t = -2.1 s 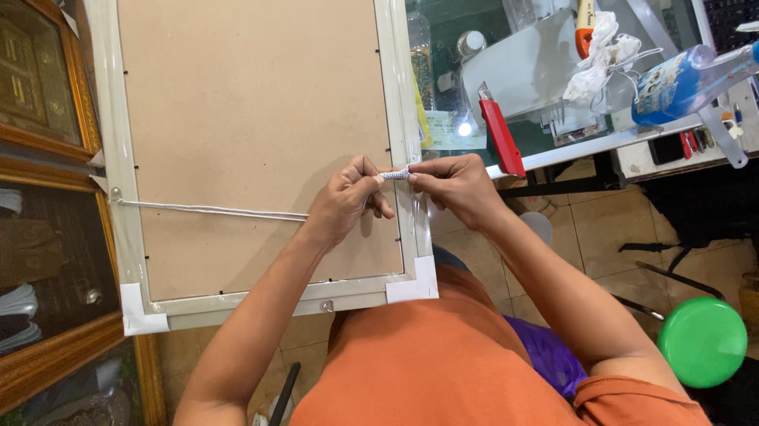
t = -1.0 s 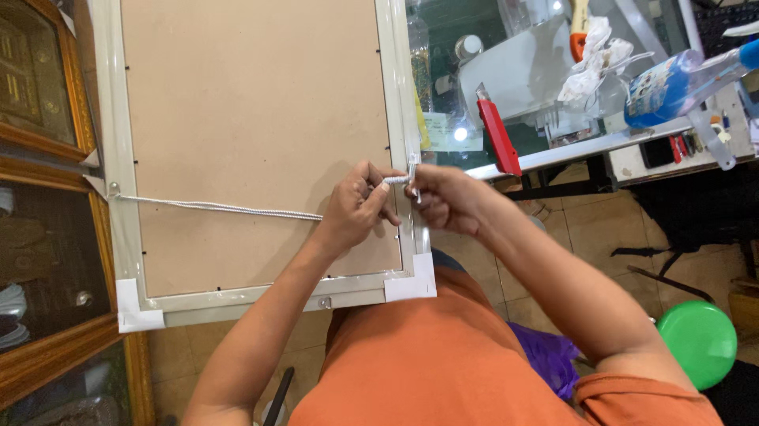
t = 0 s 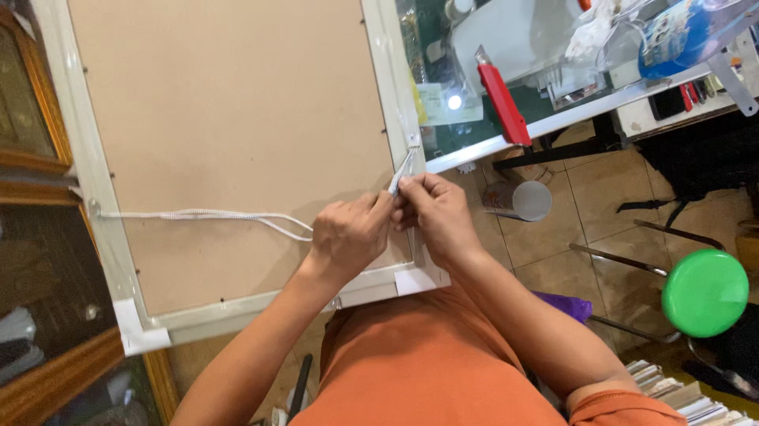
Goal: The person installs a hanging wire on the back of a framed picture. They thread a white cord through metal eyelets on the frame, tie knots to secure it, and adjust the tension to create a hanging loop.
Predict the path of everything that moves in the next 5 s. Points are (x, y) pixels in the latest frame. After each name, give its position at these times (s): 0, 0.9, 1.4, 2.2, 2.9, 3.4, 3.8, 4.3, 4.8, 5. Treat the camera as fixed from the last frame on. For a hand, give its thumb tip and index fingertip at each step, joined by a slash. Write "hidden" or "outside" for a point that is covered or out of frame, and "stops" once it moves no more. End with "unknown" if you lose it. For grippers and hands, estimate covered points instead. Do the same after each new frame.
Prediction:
white hanging cord: (261, 218) (246, 217) (238, 218) (242, 220) (229, 211) (252, 217) (229, 219) (253, 214) (272, 203) (274, 202)
left hand: (389, 205)/(384, 204) (372, 189)/(367, 194) (372, 190)/(370, 191) (369, 191)/(376, 184) (350, 214)/(342, 213) (324, 160)/(314, 160) (344, 180)/(325, 195) (351, 185)/(333, 182) (415, 139)/(410, 129) (416, 138)/(409, 133)
right hand: (404, 177)/(400, 192) (390, 188)/(381, 201) (383, 189)/(387, 181) (388, 172)/(375, 184) (408, 143)/(402, 149) (406, 148)/(406, 160) (399, 131)/(416, 138) (417, 131)/(421, 133) (419, 120)/(429, 128) (423, 118)/(431, 130)

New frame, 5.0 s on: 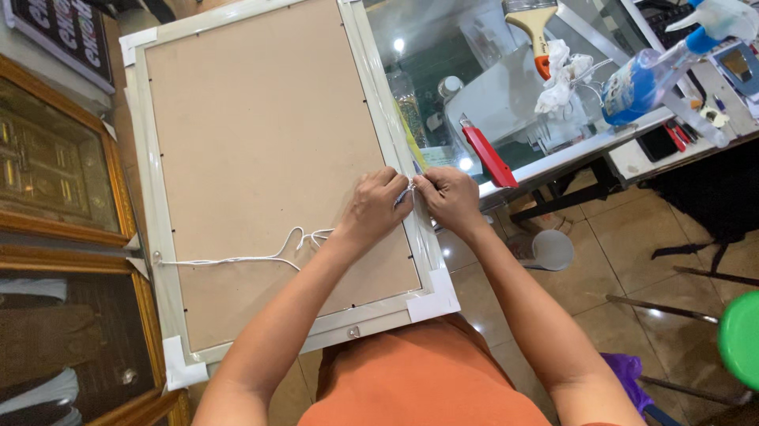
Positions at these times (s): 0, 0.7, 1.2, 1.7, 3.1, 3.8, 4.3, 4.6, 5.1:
white picture frame with brown backing: (268, 160) (268, 160) (268, 160) (268, 160) (274, 185) (281, 166) (289, 209) (298, 219) (304, 220)
white hanging cord: (287, 251) (288, 253) (288, 251) (290, 252) (273, 332) stops
left hand: (410, 193)/(404, 189) (387, 205)/(380, 205) (392, 208)/(381, 218) (396, 219)/(384, 223) (301, 374)/(269, 333) (169, 316)/(176, 319) (200, 356)/(143, 347) (251, 379)/(224, 356) (245, 377)/(223, 354)
right hand: (417, 176)/(425, 185) (399, 175)/(414, 181) (401, 173)/(416, 183) (401, 171)/(418, 185) (422, 226)/(426, 231) (411, 232)/(423, 219) (339, 350)/(327, 328) (310, 363)/(293, 339) (323, 368)/(309, 340)

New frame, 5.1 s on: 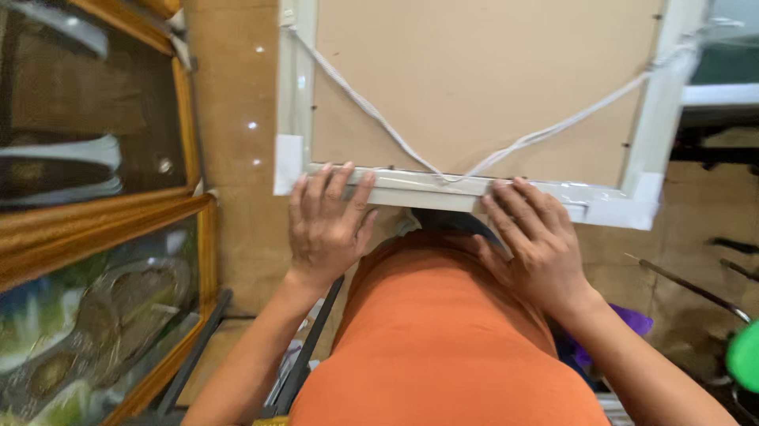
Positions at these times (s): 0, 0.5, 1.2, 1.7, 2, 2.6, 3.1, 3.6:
white picture frame with brown backing: (480, 53) (472, 45) (474, 54) (484, 13) outside outside outside outside
left hand: (372, 210)/(367, 173) (431, 210)/(447, 175) (449, 218)/(467, 198) (390, 200)/(373, 158) (288, 59)/(260, 40) (283, 29)/(288, 46) (272, 28)/(290, 31) (252, 11)/(265, 9)
right hand: (481, 234)/(486, 196) (517, 230)/(537, 194) (512, 229)/(534, 194) (588, 182)/(621, 156) (664, 74)/(702, 50) (666, 19)/(656, 29) outside outside

